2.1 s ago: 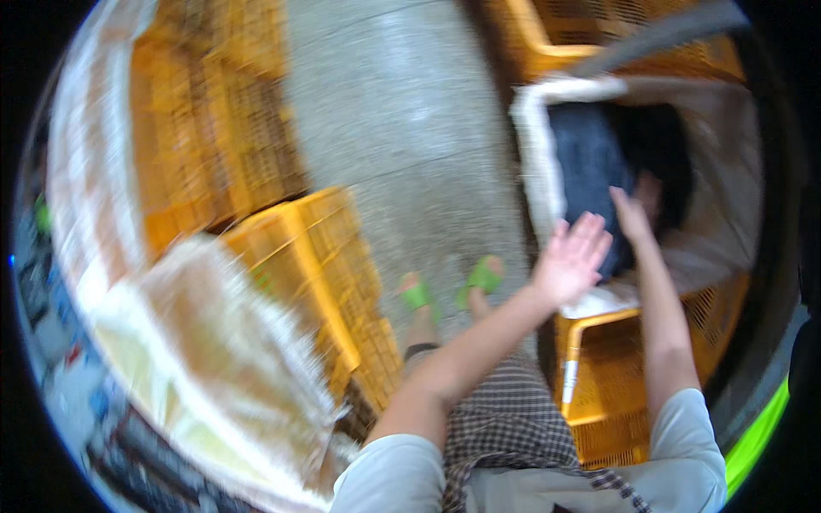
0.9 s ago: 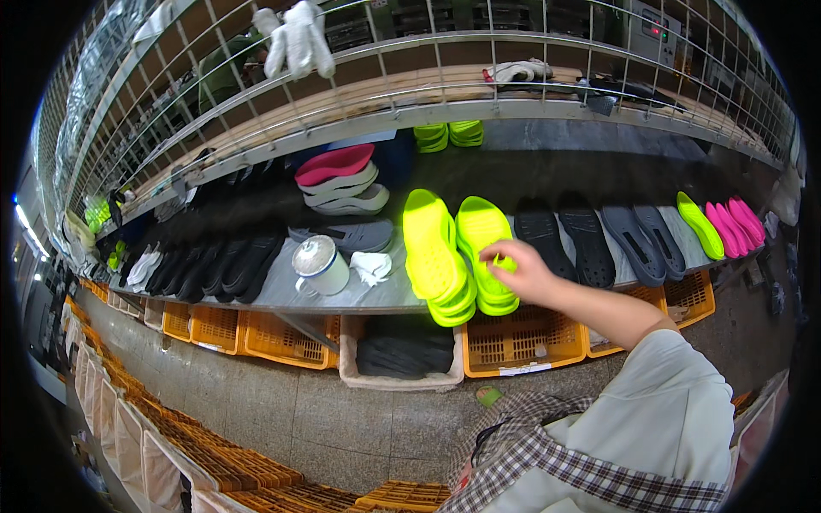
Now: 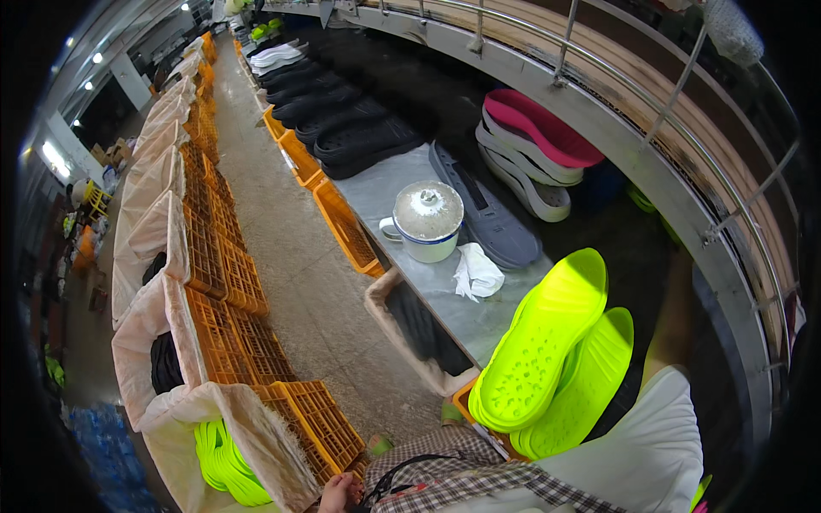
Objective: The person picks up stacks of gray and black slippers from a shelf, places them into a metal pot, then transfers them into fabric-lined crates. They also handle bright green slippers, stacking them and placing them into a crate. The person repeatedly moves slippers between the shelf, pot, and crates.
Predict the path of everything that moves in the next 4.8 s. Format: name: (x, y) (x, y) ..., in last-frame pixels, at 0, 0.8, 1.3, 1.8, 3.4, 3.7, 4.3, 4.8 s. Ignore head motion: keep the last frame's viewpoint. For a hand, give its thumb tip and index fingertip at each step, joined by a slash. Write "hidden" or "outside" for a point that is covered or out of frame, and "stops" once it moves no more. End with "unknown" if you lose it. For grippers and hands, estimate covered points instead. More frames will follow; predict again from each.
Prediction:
stack of neon green slippers: hidden outside (206, 499) (194, 476) (222, 487) (233, 497) (243, 503) (239, 509)
left hand: (346, 476)/(350, 476) (369, 443)/(371, 427) (247, 418)/(279, 388) (235, 423)/(253, 400) (235, 447)/(253, 418) (256, 446)/(274, 420) (258, 452)/(273, 436) (270, 465)/(279, 433)
right hand: (690, 233)/(688, 225) outside/(635, 508) outside/(361, 481) (304, 493)/(292, 445) (317, 473)/(307, 410) (325, 447)/(296, 423) (337, 463)/(310, 442) (346, 472)/(327, 436)

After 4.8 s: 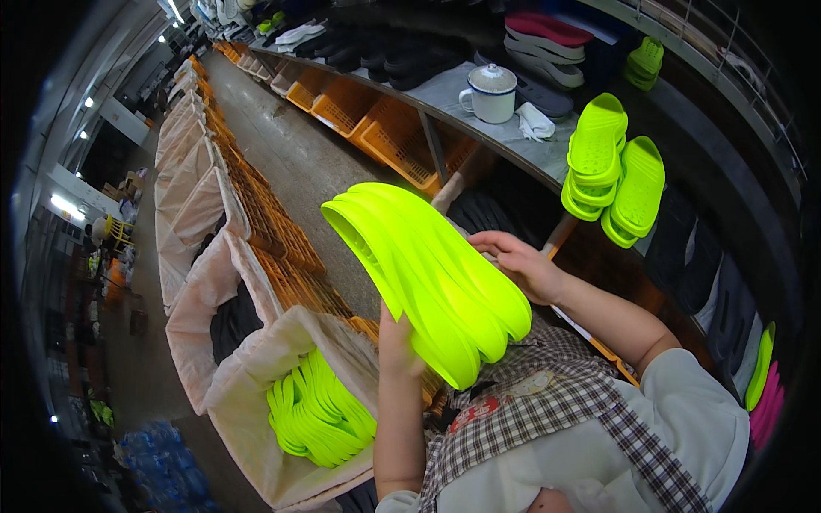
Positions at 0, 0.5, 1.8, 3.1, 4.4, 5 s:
stack of neon green slippers: (427, 278) (420, 283) (412, 282) (418, 286) (402, 300) (421, 320)
stack of neon green slippers: (635, 190) (635, 190) (635, 190) (635, 190) (469, 251) (449, 288)
left hand: (416, 296)/(416, 269) (425, 320)/(370, 276) (354, 292)/(382, 269) (406, 284)/(424, 253) (393, 294)/(421, 266) (407, 320)/(387, 306)
right hand: (494, 271)/(468, 244) (489, 314)/(461, 257) (472, 252)/(440, 251) (657, 220)/(649, 236) (523, 333)/(527, 250) (433, 264)/(424, 278)

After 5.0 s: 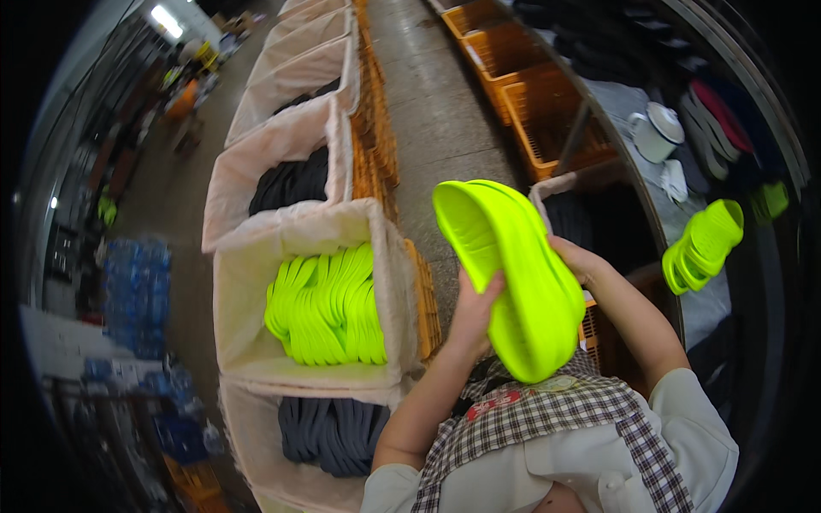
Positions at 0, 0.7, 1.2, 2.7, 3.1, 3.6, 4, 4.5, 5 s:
stack of neon green slippers: (500, 282) (517, 362) (318, 309) hidden hidden hidden hidden hidden hidden
stack of neon green slippers: (541, 269) (521, 328) (286, 304) hidden hidden hidden hidden hidden hidden
stack of neon green slippers: (768, 201) (768, 201) (768, 201) (768, 201) (771, 215) (774, 233) (785, 299) (593, 191) (502, 215)
left hand: (500, 276)/(482, 251) (449, 383)/(449, 343) (314, 364)/(289, 353) (337, 299)/(312, 299) (352, 314)/(324, 304) (416, 233)/(386, 210) (501, 234)/(493, 194) (546, 197)/(555, 180) (466, 213)/(498, 198)
right hand: (538, 240)/(519, 247) (486, 324)/(486, 334) (532, 281)/(530, 277) (756, 243)/(757, 243) (765, 214)/(763, 214) (783, 269)/(780, 259) (767, 406)/(770, 376) (617, 315)/(655, 244) (539, 269)/(552, 206)

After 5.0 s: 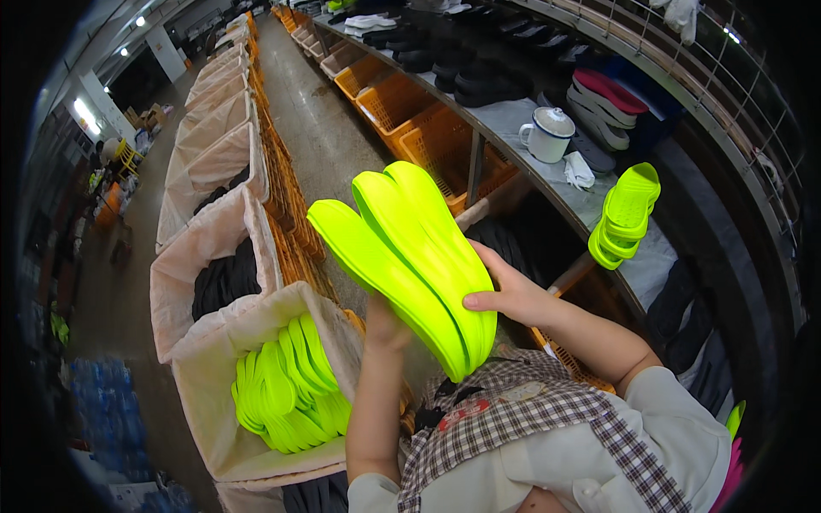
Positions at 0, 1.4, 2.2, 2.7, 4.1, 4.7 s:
stack of neon green slippers: (410, 267) (423, 272) (435, 287) (434, 289) (419, 293) (451, 303)
left hand: (383, 273)/(409, 250) (379, 273)/(385, 254) (411, 291)/(414, 269) (403, 288)/(415, 271) (366, 293)/(403, 282) (394, 290)/(422, 280)
right hand: (461, 302)/(459, 241) (473, 319)/(471, 245) (504, 284)/(483, 273) (496, 316)/(483, 280) (507, 288)/(467, 275) (499, 304)/(474, 281)

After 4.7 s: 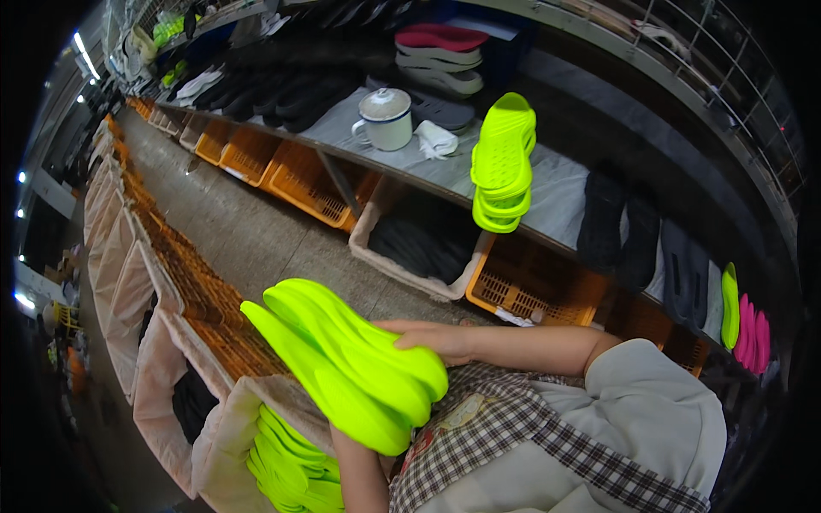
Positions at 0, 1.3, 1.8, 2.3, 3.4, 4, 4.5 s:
stack of neon green slippers: (349, 362) (373, 326) (400, 285) (290, 365) outside (305, 491) (312, 474)
stack of neon green slippers: (503, 162) (507, 156) (531, 136) (331, 333) (282, 494) (306, 465) (307, 447)
left hand: (295, 373)/(317, 348) (356, 331)/(354, 315) (392, 293)/(360, 290) (324, 364)/(289, 383) outside (316, 493)/(289, 501) (335, 477)/(311, 495)
right hand: (393, 343)/(363, 324) (528, 144)/(515, 159) (560, 146)/(539, 133) (403, 339)/(350, 304) (285, 503)/(283, 502) (321, 450)/(316, 456) (282, 441)/(284, 437)

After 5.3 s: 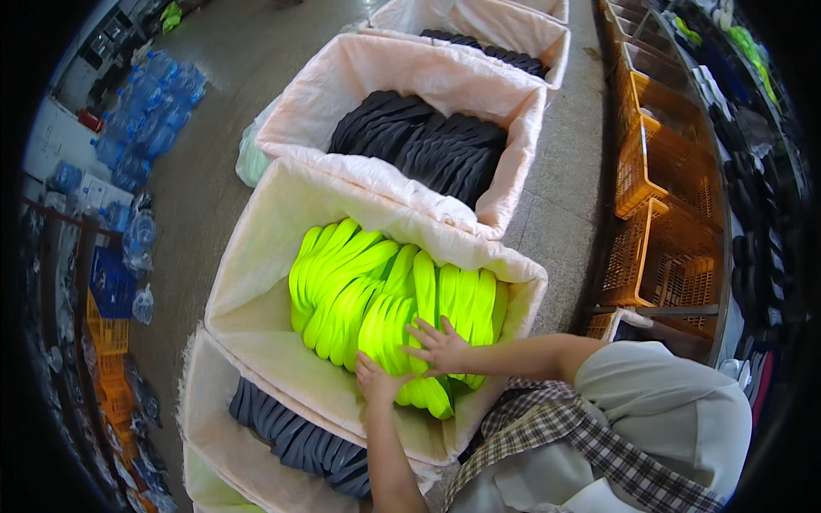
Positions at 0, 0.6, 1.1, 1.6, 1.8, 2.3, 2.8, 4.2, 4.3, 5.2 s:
stack of black slippers: hidden (783, 315) (783, 315) (760, 332) (752, 337) (777, 303) (704, 126) (709, 110) (711, 117) (714, 118)
left hand: (412, 374)/(356, 352) (368, 318)/(336, 307) (522, 192)/(488, 166) (641, 199)/(642, 168) (641, 196)/(645, 169) (647, 176)/(648, 156) (696, 114)/(680, 117) (698, 116)/(699, 117) (700, 124)/(699, 123) (687, 115)/(695, 129)
right hand: (424, 378)/(401, 344) (550, 324)/(545, 307) (768, 287)/(770, 288) (760, 324)/(755, 333) (754, 339)/(749, 345) (773, 320)/(771, 316) (712, 183)/(720, 176) (700, 146)/(712, 130) (709, 149)/(715, 129) (717, 144)/(707, 143)

